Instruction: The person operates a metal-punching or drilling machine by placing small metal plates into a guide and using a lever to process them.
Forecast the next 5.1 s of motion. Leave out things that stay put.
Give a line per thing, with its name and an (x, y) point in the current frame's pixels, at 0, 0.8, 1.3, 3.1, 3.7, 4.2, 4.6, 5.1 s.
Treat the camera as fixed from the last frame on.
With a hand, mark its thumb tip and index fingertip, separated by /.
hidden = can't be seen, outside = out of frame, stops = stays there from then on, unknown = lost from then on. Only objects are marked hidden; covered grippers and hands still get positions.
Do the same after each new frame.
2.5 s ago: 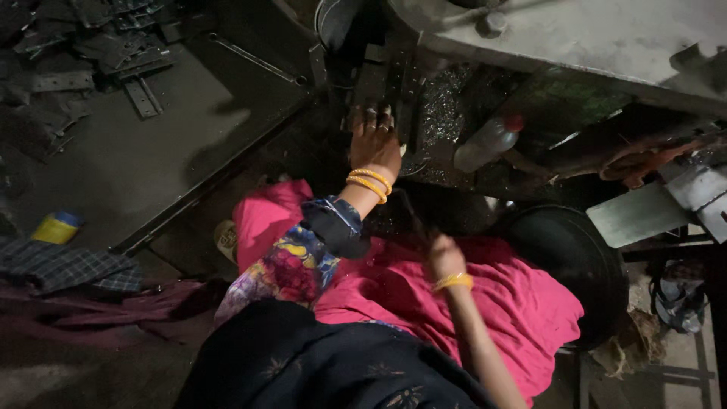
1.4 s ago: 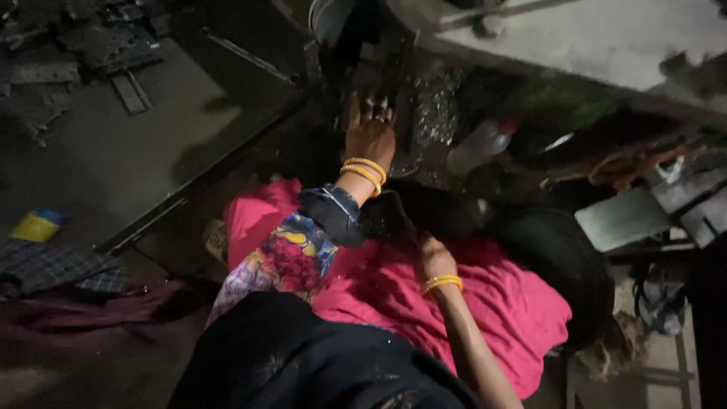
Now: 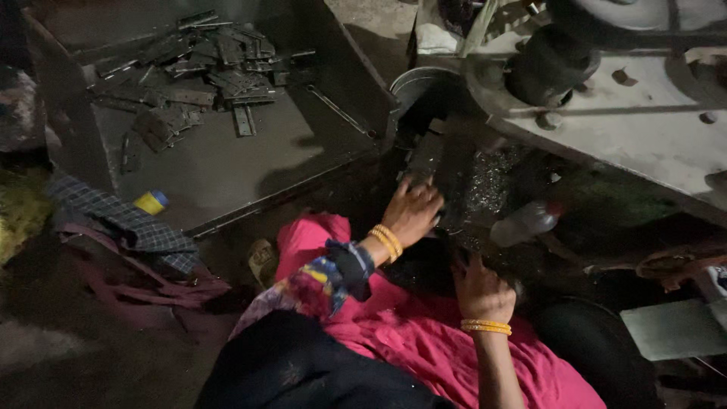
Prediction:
bent metal lever handle: (457, 252) (457, 248) (435, 279) (464, 265) (460, 255) (459, 257) (455, 257) (454, 247)
small metal hinge plate: (420, 180) (429, 160) (426, 162) hidden hidden hidden hidden hidden
small metal hinge plate: (244, 119) (244, 119) (244, 119) (244, 119) (250, 155) (273, 150) (272, 164) (327, 141)
left hand: (439, 218)/(439, 197) (452, 199)/(442, 165) (452, 194)/(448, 163) (293, 133)/(283, 122) (274, 170)/(252, 157) (271, 161)/(271, 155) (267, 165)/(266, 149) (336, 148)/(333, 139)
right hand: (454, 266)/(474, 262) (450, 269)/(468, 259) (449, 314)/(452, 293) (472, 273)/(487, 268) (471, 253)/(483, 257) (470, 252)/(480, 259) (470, 252)/(479, 260) (462, 252)/(473, 250)

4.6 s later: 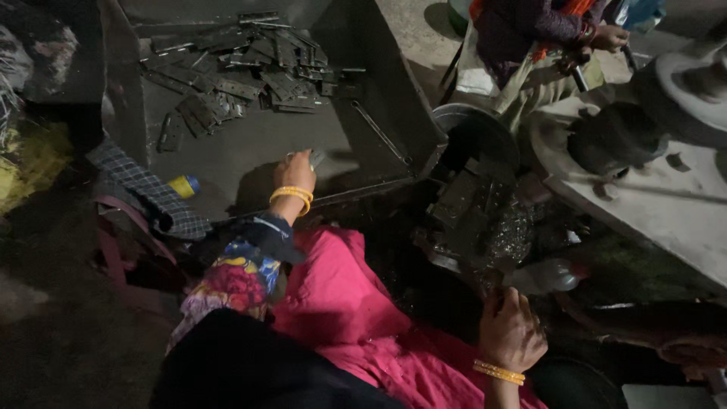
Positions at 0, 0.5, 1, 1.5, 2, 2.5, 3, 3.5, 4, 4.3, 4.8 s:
bent metal lever handle: (480, 291) (482, 281) (473, 286) (455, 300) (455, 306) (447, 306) (456, 298) (463, 296) (479, 287) (478, 287) (452, 296)
small metal hinge plate: (311, 160) (373, 150) (465, 213) (464, 198) (458, 201) (455, 198) (463, 184) (460, 194) (482, 196) (451, 207) (462, 196)
left hand: (308, 161)/(310, 146) (382, 159)/(381, 150) (471, 244)/(482, 223) (475, 228)/(485, 203) (470, 220)/(481, 203) (466, 212)/(480, 197) (472, 207)/(482, 192) (474, 227)/(477, 200) (495, 222)/(496, 210) (473, 241)/(470, 208) (479, 226)/(484, 200)
right hand: (498, 289)/(504, 299) (490, 288)/(501, 289) (470, 295)/(490, 293) (452, 333)/(460, 332) (461, 331)/(468, 325) (458, 333)/(463, 330) (464, 325)/(466, 328) (469, 315)/(484, 303) (481, 285)/(499, 285) (471, 293)/(493, 287) (451, 325)/(464, 329)

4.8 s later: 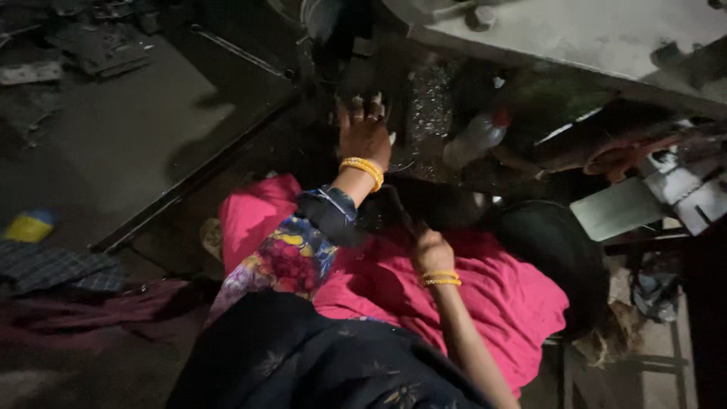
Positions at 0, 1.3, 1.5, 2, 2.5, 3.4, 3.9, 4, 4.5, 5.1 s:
bent metal lever handle: (401, 210) (404, 221) (404, 211) (409, 218) (416, 217) (410, 209) (407, 210) (412, 211) (415, 205) (410, 205)
small metal hinge plate: hidden hidden hidden hidden outside (174, 145) (172, 142) (183, 138) (213, 85) (371, 140)
small metal hinge plate: hidden hidden hidden hidden outside (229, 144) stops
left hand: (391, 134)/(386, 104) (383, 119)/(383, 93) (381, 119)/(380, 96) (376, 118)/(374, 102) (20, 140)/outside (206, 163)/(188, 128) (176, 147)/(172, 143) (171, 147)/(166, 138) (206, 106)/(194, 91) (394, 170)/(385, 142)
right hand: (410, 237)/(423, 233) (417, 244)/(424, 240) (422, 234)/(428, 233) (425, 247)/(431, 245) (426, 209)/(439, 222) (409, 212)/(425, 198) (408, 217)/(424, 199) (411, 216)/(426, 208) (414, 213)/(431, 207) (409, 229)/(425, 210)

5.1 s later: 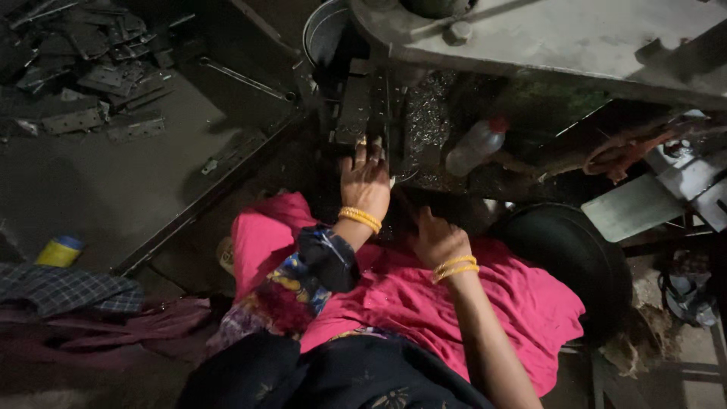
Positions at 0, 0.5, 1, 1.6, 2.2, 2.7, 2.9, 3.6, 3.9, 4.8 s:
bent metal lever handle: (409, 208) (412, 216) (411, 222) (408, 219) (408, 225) (404, 222) (409, 220) (406, 228) (396, 209) (411, 207)
small metal hinge plate: (367, 148) (369, 126) (367, 129) (366, 120) (365, 119) (361, 114) (362, 119) (366, 100) (354, 149) (360, 143)
left hand: (391, 175)/(381, 148) (390, 156)/(382, 128) (387, 155)/(383, 131) (381, 137)/(378, 121) (378, 132)/(375, 113) (379, 135)/(381, 111) (378, 135)/(380, 114) (385, 128)/(384, 101) (385, 173)/(369, 139) (392, 176)/(378, 136)
right hand: (409, 232)/(424, 212) (428, 247)/(432, 241) (419, 249)/(428, 248) (431, 247)/(430, 242) (424, 251)/(423, 246) (413, 247)/(428, 244) (416, 246)/(430, 242) (418, 253)/(425, 247) (401, 226)/(415, 218) (409, 225)/(426, 206)

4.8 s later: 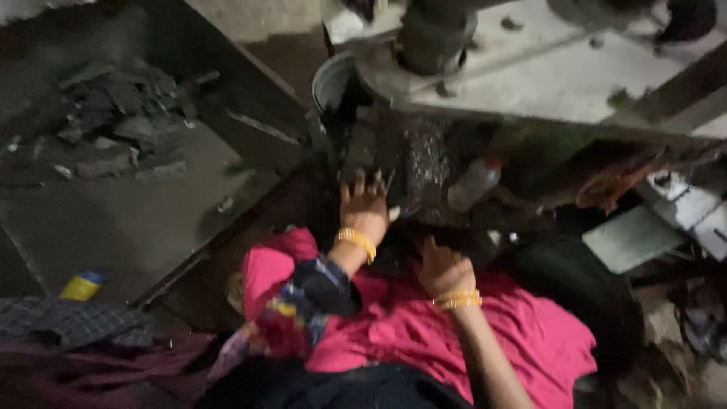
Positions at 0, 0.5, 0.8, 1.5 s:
bent metal lever handle: (415, 241) (412, 245) (408, 258) (413, 255)
left hand: (396, 212)/(383, 175) (390, 196)/(388, 162) (387, 191)/(381, 161) (382, 195)/(376, 181)
right hand: (413, 259)/(430, 240) (413, 276)/(427, 259) (433, 286)/(431, 277) (424, 281)/(432, 278)

